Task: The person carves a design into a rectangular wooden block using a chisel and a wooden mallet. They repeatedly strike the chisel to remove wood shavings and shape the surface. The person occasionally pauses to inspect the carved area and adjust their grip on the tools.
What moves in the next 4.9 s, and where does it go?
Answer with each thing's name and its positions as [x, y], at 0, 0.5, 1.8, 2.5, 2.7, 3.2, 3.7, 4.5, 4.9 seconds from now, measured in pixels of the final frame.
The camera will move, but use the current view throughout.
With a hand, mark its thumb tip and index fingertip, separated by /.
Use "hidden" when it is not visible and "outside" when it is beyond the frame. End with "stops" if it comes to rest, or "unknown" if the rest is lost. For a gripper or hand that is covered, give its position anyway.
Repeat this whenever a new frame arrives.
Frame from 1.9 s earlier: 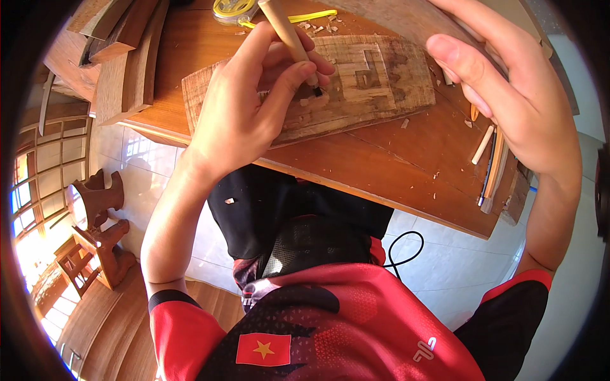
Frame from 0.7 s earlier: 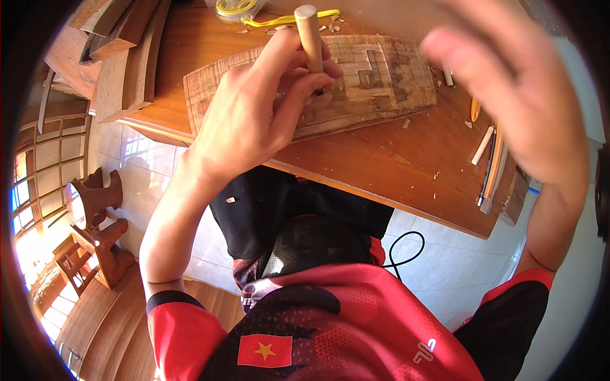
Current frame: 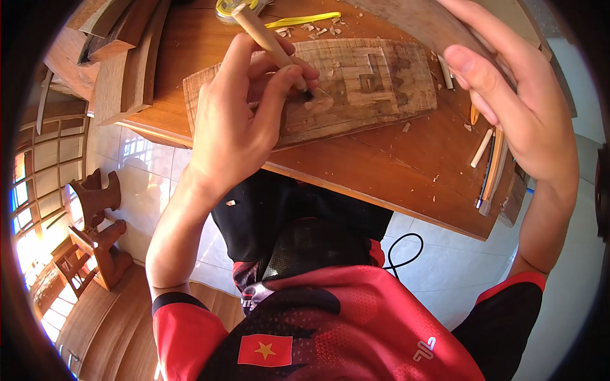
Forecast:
chisel with pale wooden handle: [273, 50] [299, 47] [310, 47] [391, 85] [389, 86] [409, 84] [399, 70] [394, 64] [414, 59]
flat wooden stick mallet: [440, 30] [480, 27] [418, 87] [453, 79] [452, 73] [474, 65] [463, 40] [448, 35] [461, 37]
left hand: [290, 69]/[288, 52] [303, 73]/[303, 56] [325, 65]/[324, 44] [310, 132]/[305, 94] [311, 128]/[316, 100] [303, 109]/[305, 102] [302, 124]/[319, 104] [316, 114]/[312, 101] [307, 120]/[304, 105]
right hand: [434, 65]/[437, 16] [436, 72]/[440, 23] [387, 93]/[395, 59] [401, 57]/[423, 54] [404, 59]/[430, 66] [429, 65]/[448, 66] [411, 56]/[435, 47] [403, 53]/[426, 40] [429, 35]/[446, 35]

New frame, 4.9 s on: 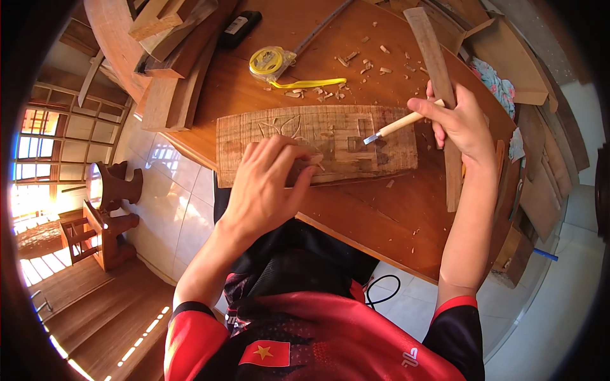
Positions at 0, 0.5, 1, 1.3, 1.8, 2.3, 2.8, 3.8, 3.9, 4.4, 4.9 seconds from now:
chisel with pale wooden handle: [400, 123] [357, 131] [326, 110] [318, 110] [312, 108] [321, 105] [322, 108] [314, 107] [315, 108] [321, 110] [317, 113]
flat wooden stick mallet: [444, 100] [400, 89] [355, 82] [345, 91] [340, 95] [368, 106] [360, 98] [353, 106] [357, 106] [360, 109] [351, 109]
left hand: [305, 168]/[303, 156] [306, 142]/[314, 126] [317, 146]/[314, 128] [314, 150]/[309, 130] [308, 145]/[308, 122] [314, 133]/[315, 109] [316, 138]/[314, 117] [313, 131]/[310, 111] [313, 131]/[310, 111] [316, 134]/[316, 115] [313, 137]/[314, 120]
right hand: [413, 101]/[433, 99] [364, 123]/[379, 86] [309, 113]/[323, 80] [302, 118]/[316, 91] [295, 105]/[320, 88] [313, 89]/[327, 90] [315, 96]/[338, 94] [301, 91]/[326, 85] [303, 87]/[328, 84] [310, 97]/[331, 83] [304, 103]/[320, 76]

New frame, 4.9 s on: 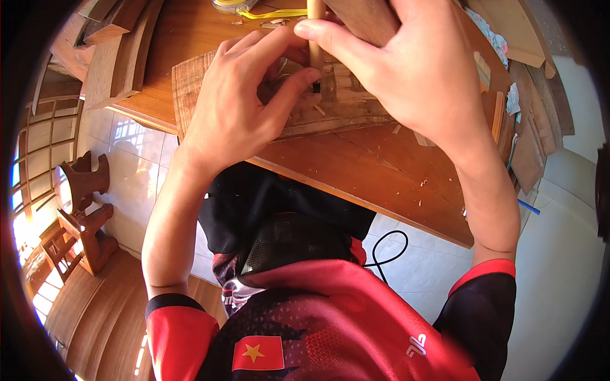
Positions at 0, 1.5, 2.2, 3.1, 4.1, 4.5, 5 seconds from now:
chisel with pale wooden handle: [315, 38] [368, 53] [378, 65] [381, 71] [381, 87] [380, 93] [340, 45]
flat wooden stick mallet: [381, 29] [477, 84] [489, 121] [470, 133] [454, 163] [448, 162] [457, 147]
left hand: [303, 74]/[303, 51] [342, 84]/[342, 66] [346, 90]/[352, 72] [346, 89]/[354, 71] [337, 99]/[360, 85] [342, 104]/[369, 91] [323, 66]/[328, 52]
right hand: [309, 14]/outside [476, 60]/[447, 36] [490, 130]/[470, 88] [477, 143]/[461, 106] [455, 171]/[438, 138] [447, 173]/[432, 141] [451, 166]/[436, 131]

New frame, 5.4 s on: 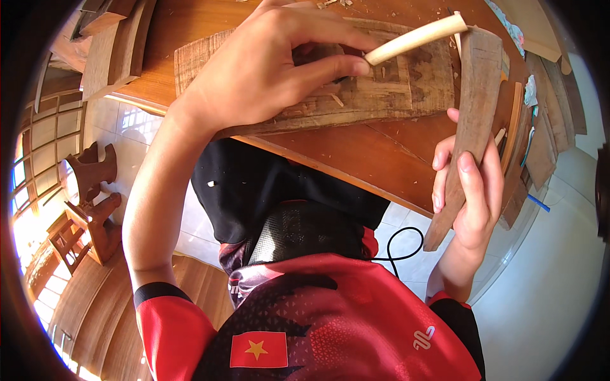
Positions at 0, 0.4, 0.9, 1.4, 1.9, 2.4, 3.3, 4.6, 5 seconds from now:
chisel with pale wooden handle: [397, 47] [400, 48] [398, 45] [390, 42] [331, 22] [390, 34] [371, 29] [361, 28] [349, 29]
flat wooden stick mallet: [474, 133] [478, 129] [487, 126] [475, 102] [481, 98] [480, 106] [478, 82] [482, 72] [464, 73]
left hand: [358, 70]/[365, 49] [362, 77]/[370, 52] [366, 76]/[371, 48] [361, 69]/[371, 48] [316, 53]/[320, 29] [345, 57]/[347, 35] [350, 62]/[353, 34] [342, 57]/[342, 39] [336, 54]/[338, 36]
right hand: [469, 152]/[452, 111] [473, 148]/[458, 106] [486, 144]/[466, 100] [483, 99]/[455, 66] [483, 109]/[457, 75] [483, 118]/[458, 78] [485, 85]/[455, 43] [483, 72]/[456, 38] [471, 76]/[446, 46]

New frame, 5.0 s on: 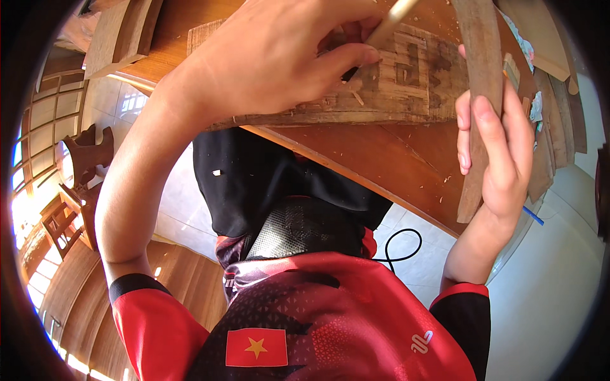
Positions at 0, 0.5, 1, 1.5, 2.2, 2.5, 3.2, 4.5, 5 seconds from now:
chisel with pale wooden handle: [383, 30] [399, 31] [391, 28] [422, 50] [412, 61] [411, 62] [406, 64] [395, 64] [397, 75]
flat wooden stick mallet: [486, 90] [492, 77] [494, 79] [490, 96] [510, 105] [501, 97] [483, 137] [470, 147] [491, 159]
left hand: [368, 54]/[370, 36] [385, 50]/[382, 36] [386, 48]/[366, 36] [402, 65]/[389, 60] [390, 72]/[400, 54] [383, 70]/[397, 54] [380, 71]/[401, 51] [364, 79]/[377, 59] [360, 86]/[376, 65]
right hand: [494, 95]/[471, 61] [487, 50]/[465, 45] [489, 55]/[461, 38] [491, 93]/[468, 62] [513, 105]/[490, 69] [505, 98]/[482, 65] [499, 122]/[477, 93] [486, 132]/[462, 127] [489, 141]/[466, 143]

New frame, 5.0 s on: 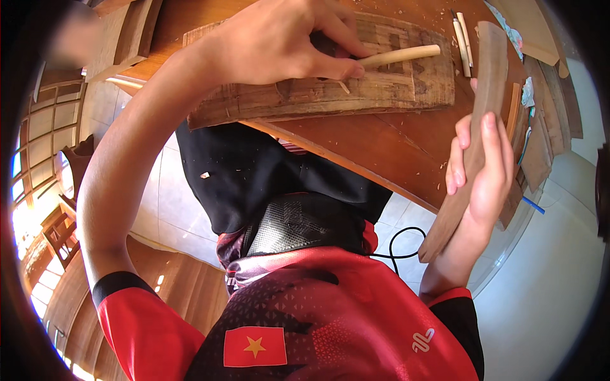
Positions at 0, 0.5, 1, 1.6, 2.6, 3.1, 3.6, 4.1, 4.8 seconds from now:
chisel with pale wooden handle: [381, 60] outside outside outside outside outside outside [269, 2] [414, 91]
flat wooden stick mallet: [482, 133] [441, 91] [397, 61] [368, 55] [369, 52] [406, 48] [471, 72] [456, 57] [434, 13]
left hand: [346, 73]/[361, 53] outside outside outside outside outside [276, 14]/[277, 18] [282, 44]/[268, 25] [251, 53]/[252, 22]
right hand: [478, 115]/[456, 121] [414, 107]/[422, 82] [369, 68]/[397, 45] [344, 70]/[378, 50] [337, 73]/[371, 54] [371, 62]/[391, 45] [454, 61]/[474, 59] [452, 59]/[459, 55] [376, 89]/[371, 69]

